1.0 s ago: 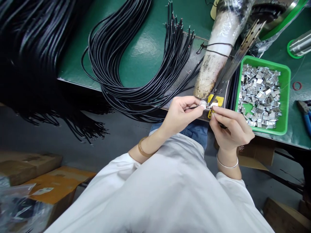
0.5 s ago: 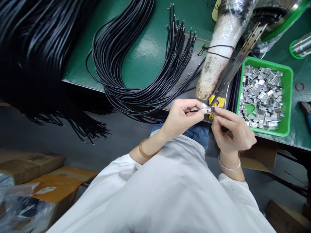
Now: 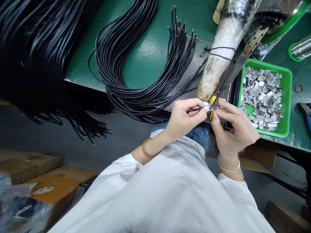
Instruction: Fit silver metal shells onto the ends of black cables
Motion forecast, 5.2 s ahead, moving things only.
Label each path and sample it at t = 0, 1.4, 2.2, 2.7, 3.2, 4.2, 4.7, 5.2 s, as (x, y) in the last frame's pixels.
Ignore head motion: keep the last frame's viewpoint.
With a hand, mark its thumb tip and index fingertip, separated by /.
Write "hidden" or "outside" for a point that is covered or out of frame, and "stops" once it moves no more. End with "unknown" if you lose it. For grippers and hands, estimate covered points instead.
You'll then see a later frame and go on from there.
black cable: (195, 109) (193, 114) (194, 112) (194, 115) (191, 115) (193, 114) (191, 122) (191, 117)
silver metal shell: (211, 108) (211, 111) (213, 110) (212, 112) (209, 115) (209, 113) (215, 121) (212, 117)
left hand: (209, 109)/(208, 113) (207, 114)/(206, 113) (205, 113)/(209, 112) (204, 116)/(207, 115) (205, 116)/(208, 117) (206, 114)/(207, 115) (208, 123)/(205, 127) (210, 120)/(207, 120)
right hand: (214, 115)/(214, 114) (215, 115)/(216, 118) (214, 116)/(215, 118) (214, 116)/(215, 120) (212, 116)/(215, 119) (212, 119)/(212, 122) (221, 117)/(225, 119) (240, 124)/(245, 120)

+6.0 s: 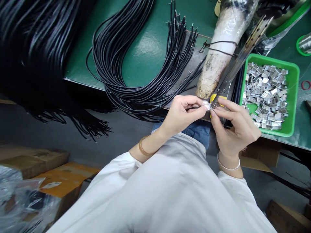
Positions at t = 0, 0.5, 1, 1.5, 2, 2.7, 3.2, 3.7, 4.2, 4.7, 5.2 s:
black cable: hidden hidden hidden (159, 88) (180, 117) (195, 117) (195, 120) (194, 115) (194, 110) (195, 108) (195, 106)
silver metal shell: hidden hidden hidden hidden hidden (211, 113) (208, 113) (213, 115) (212, 110) (214, 108) (215, 106)
left hand: (212, 107)/(209, 110) (209, 113)/(207, 117) (188, 100)/(187, 95) (161, 87)/(164, 85) (183, 129)/(189, 118) (215, 124)/(210, 122) (215, 131)/(208, 131) (213, 122)/(207, 118) (212, 113)/(209, 113) (211, 109)/(209, 110) (209, 108)/(208, 110)
right hand: (213, 114)/(213, 112) (216, 118)/(217, 117) (259, 111)/(265, 110) (251, 107)/(255, 106) (255, 113)/(269, 118) (214, 118)/(213, 117) (211, 123)/(210, 122) (216, 125)/(218, 124) (216, 121)/(216, 122) (213, 118)/(216, 119) (214, 119)/(215, 119)

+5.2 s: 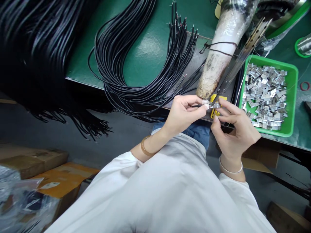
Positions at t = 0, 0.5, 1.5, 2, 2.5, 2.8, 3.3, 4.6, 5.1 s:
black cable: (195, 106) (196, 106) (196, 110) (195, 110) (194, 108) (194, 110) (198, 124) (195, 109) (194, 112)
silver metal shell: (215, 106) (215, 105) (213, 108) (213, 109) (210, 105) (212, 106) (217, 118) (214, 105) (213, 109)
left hand: (210, 108)/(208, 110) (210, 107)/(209, 110) (206, 111)/(209, 112) (208, 112)/(208, 113) (212, 109)/(208, 111) (208, 109)/(207, 111) (208, 122)/(215, 121) (207, 106)/(206, 112) (206, 111)/(205, 116)
right hand: (214, 119)/(215, 119) (213, 116)/(215, 116) (214, 115)/(216, 116) (212, 116)/(214, 118) (213, 113)/(212, 112) (213, 115)/(212, 113) (221, 113)/(224, 114) (214, 113)/(216, 112) (216, 117)/(219, 116)

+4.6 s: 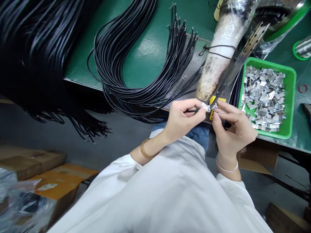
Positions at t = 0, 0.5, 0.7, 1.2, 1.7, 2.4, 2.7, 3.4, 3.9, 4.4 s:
black cable: (193, 111) (192, 114) (194, 119) hidden hidden hidden hidden hidden hidden hidden
silver metal shell: (213, 107) (211, 111) (212, 119) hidden hidden hidden hidden hidden hidden hidden
black cable: hidden hidden hidden hidden (185, 122) (194, 120) (194, 120) (193, 118) (194, 113) (195, 110)
silver metal shell: hidden hidden hidden hidden hidden (209, 113) (206, 114) (218, 111) (214, 112) (213, 109)
left hand: (206, 108)/(205, 114) (205, 113)/(204, 118) (205, 120)/(204, 124) (186, 100)/(187, 99) (200, 126)/(199, 124) (213, 124)/(204, 133) (213, 125)/(202, 134) (211, 128)/(209, 122) (209, 116)/(208, 118) (209, 112)/(208, 112)

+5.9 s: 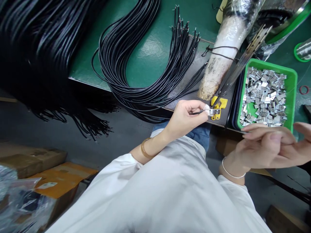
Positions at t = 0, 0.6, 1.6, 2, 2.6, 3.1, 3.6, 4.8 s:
black cable: (197, 113) (197, 112) (194, 119) (193, 121) (194, 113) (194, 110) (194, 112) hidden
silver metal shell: (214, 112) (216, 110) (216, 119) (210, 119) (213, 111) (211, 108) (212, 111) hidden
left hand: (211, 113)/(208, 117) (212, 111)/(208, 114) (211, 120)/(210, 121) (208, 122)/(213, 122) (211, 113)/(209, 114) (216, 107)/(207, 113) (210, 110)/(204, 115) (196, 128)/(199, 125)
right hand: (264, 127)/(286, 123) (216, 117)/(219, 118) (223, 121)/(226, 118) (209, 122)/(210, 122) (215, 118)/(218, 119) (215, 115)/(215, 114) (212, 120)/(215, 120) (269, 120)/(279, 118)

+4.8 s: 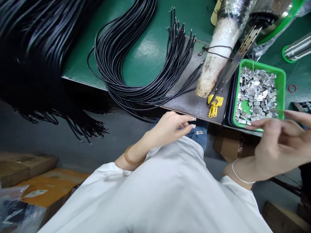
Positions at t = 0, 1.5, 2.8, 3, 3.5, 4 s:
black cable: hidden (196, 115) (195, 122) (195, 119) (193, 116) (193, 110)
silver metal shell: hidden hidden (213, 115) (220, 109) (212, 116) (209, 109)
left hand: (194, 126)/(197, 123) (208, 118)/(208, 117) (214, 133)/(211, 131) (212, 126)/(212, 123) (210, 122)/(204, 119) (212, 113)/(206, 115)
right hand: (262, 115)/(271, 113) (258, 111)/(265, 117) (211, 122)/(211, 123) (225, 118)/(222, 117) (213, 119)/(215, 117) (211, 121)/(213, 121)

